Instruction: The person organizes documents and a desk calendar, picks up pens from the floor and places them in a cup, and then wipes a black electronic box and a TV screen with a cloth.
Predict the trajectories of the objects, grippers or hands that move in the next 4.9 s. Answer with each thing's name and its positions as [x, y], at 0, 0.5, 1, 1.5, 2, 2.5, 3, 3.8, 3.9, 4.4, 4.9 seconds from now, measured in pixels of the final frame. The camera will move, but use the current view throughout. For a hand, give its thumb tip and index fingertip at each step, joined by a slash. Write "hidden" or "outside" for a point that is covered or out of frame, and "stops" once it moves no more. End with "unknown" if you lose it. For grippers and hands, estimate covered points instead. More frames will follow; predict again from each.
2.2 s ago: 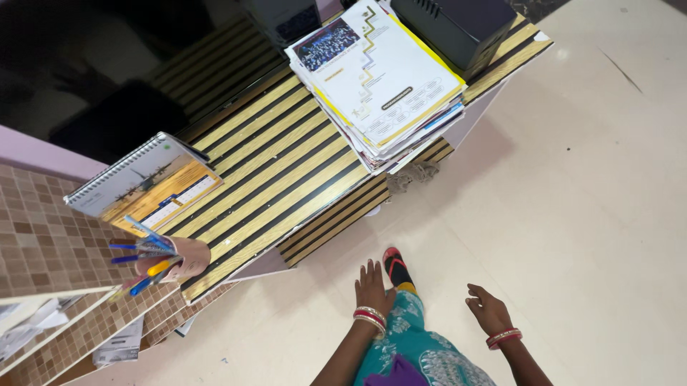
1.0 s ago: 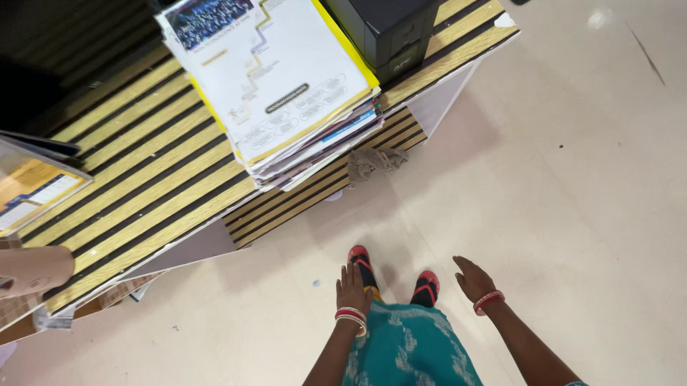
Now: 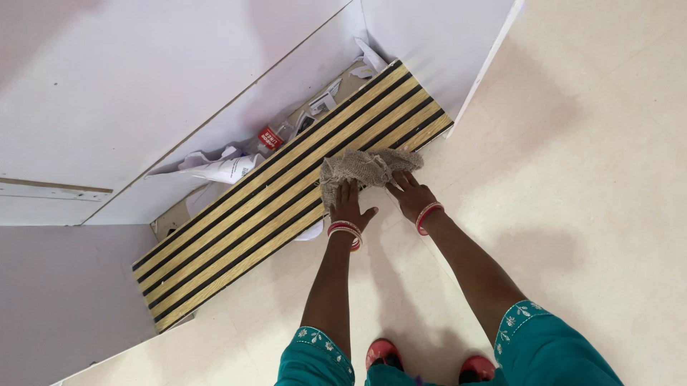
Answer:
beige woven cloth: [367, 168] [408, 280] hidden hidden hidden hidden hidden hidden hidden hidden hidden
left hand: [378, 210]/[353, 177] [422, 323]/[387, 276] outside unknown
right hand: [404, 200]/[386, 183] [438, 294]/[429, 263] outside unknown

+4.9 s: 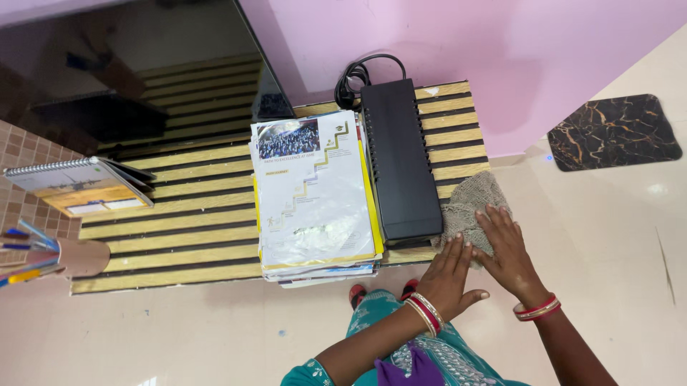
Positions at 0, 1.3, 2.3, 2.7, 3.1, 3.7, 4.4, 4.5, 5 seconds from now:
beige woven cloth: [472, 209] [457, 150] [486, 213] [441, 323] [317, 280] [177, 45] [110, 82] [147, 71] [174, 43]
left hand: [488, 298]/[467, 245] [500, 198]/[450, 174] [476, 280]/[466, 239] [454, 369]/[440, 314] [328, 377]/[313, 303] [49, 123]/outside [31, 86]/outside [22, 86]/outside outside/[0, 35]
right hand: [469, 252]/[473, 215] [453, 172]/[438, 156] [481, 243]/[476, 212] [458, 325]/[457, 297] [329, 288]/[345, 249] [186, 79]/[174, 33] [116, 101]/[72, 84] [156, 80]/[115, 60] [167, 53]/[171, 22]

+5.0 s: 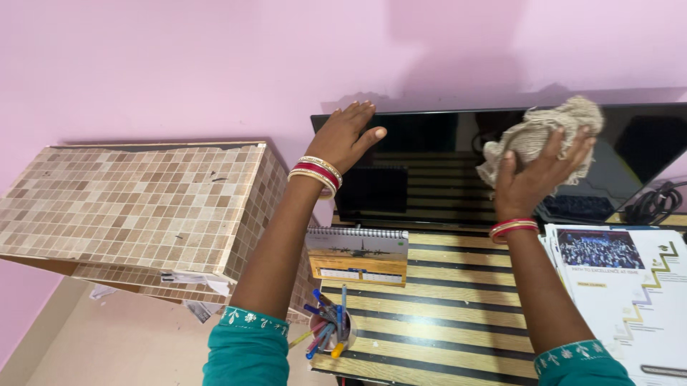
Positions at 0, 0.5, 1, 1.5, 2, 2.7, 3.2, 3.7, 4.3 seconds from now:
beige woven cloth: [542, 145] [370, 171] [373, 145] [422, 142] [420, 180] [490, 179] [519, 191] [547, 203] [561, 215]
left hand: [384, 131]/[371, 105] [386, 94]/[373, 125] [401, 93]/[361, 130] [399, 101]/[359, 135] [391, 163]/[373, 116] [396, 170]/[372, 118] [395, 168]/[377, 117] [376, 164]/[364, 114] [379, 163]/[364, 113]
right hand: [515, 149]/[561, 129] [355, 192]/[335, 185] [345, 169]/[333, 156] [410, 160]/[395, 146] [411, 198]/[391, 186] [466, 188]/[486, 167] [343, 216]/[333, 206] [533, 212]/[556, 189] [571, 208]/[620, 214]

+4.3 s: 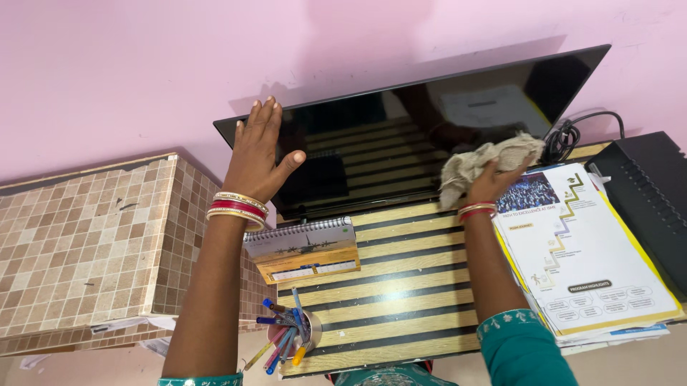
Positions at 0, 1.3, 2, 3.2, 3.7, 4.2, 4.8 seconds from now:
beige woven cloth: [488, 166] [330, 191] [397, 192] [560, 84] [547, 103] [531, 93] [408, 122]
left hand: [303, 157]/[277, 105] [322, 155]/[291, 102] [312, 160]/[284, 105] [312, 162]/[287, 109] [314, 161]/[284, 109] [325, 142]/[300, 106] [323, 144]/[300, 107]
right hand: [495, 158]/[535, 154] [349, 200]/[327, 212] [408, 210]/[382, 208] [568, 87]/[617, 73] [553, 107]/[598, 96] [533, 96]/[582, 89] [386, 148]/[392, 126]

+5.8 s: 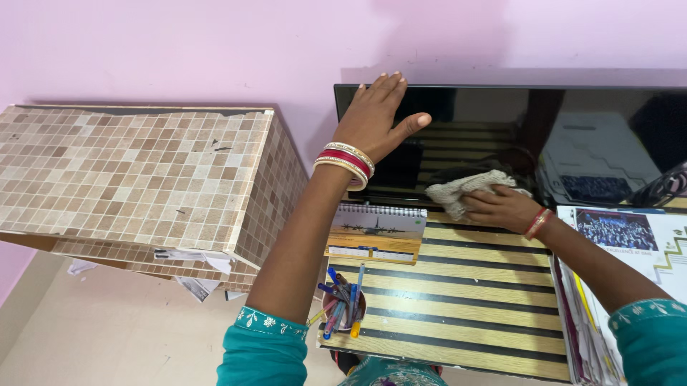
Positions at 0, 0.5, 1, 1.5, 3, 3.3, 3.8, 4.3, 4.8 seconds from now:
beige woven cloth: [470, 191] [568, 193] [510, 158] [589, 130] [469, 281] [463, 293] [442, 303] outside [481, 362]
left hand: [428, 123]/[403, 80] [428, 127]/[401, 83] [432, 129]/[404, 83] [430, 128]/[402, 84] [511, 262]/[479, 207] [484, 316]/[454, 278] [456, 346]/[444, 310] outside outside/[476, 372]
right hand: [491, 218]/[463, 212] [571, 202]/[569, 200] [503, 172]/[528, 154] [553, 141]/[598, 124] [496, 287]/[492, 256] [480, 309]/[496, 271] [469, 364]/[469, 320] outside outside

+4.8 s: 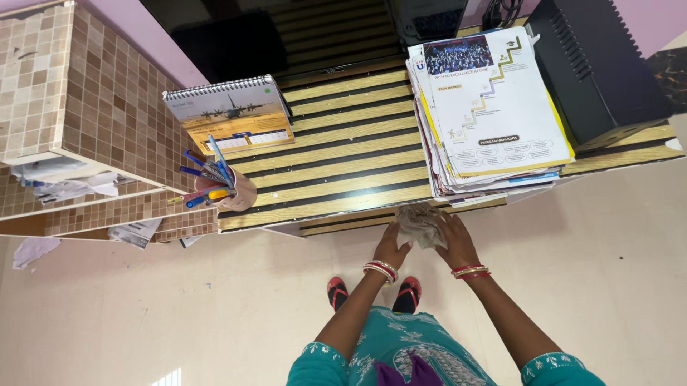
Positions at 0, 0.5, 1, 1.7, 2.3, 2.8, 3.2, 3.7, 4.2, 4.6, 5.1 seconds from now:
beige woven cloth: [421, 225] [410, 241] [410, 241] [410, 241] [410, 241] [410, 241] [410, 241] [410, 241] [410, 241] [410, 241] hidden
pink cup of pens: [230, 190] [230, 190] [230, 190] [241, 179] [238, 180] [217, 178] [216, 181] [216, 181] [225, 187] [251, 186] [251, 184]
left hand: [410, 244]/[396, 221] [401, 263]/[387, 242] [322, 239]/[311, 220] [252, 202]/[232, 183] [261, 202]/[237, 178] [190, 192]/[202, 164] [182, 166]/[194, 148] [167, 165]/[194, 143] [192, 188]/[216, 168] [219, 200]/[236, 181] [225, 198]/[234, 178]
right hand: [436, 247]/[437, 216] [419, 271]/[414, 247] [350, 237]/[344, 219] [263, 206]/[270, 161] [259, 190]/[257, 155] [246, 155]/[247, 149] [235, 130]/[219, 118] [214, 136]/[218, 125] [215, 149]/[220, 129] [278, 194]/[278, 183] [270, 199]/[274, 181]

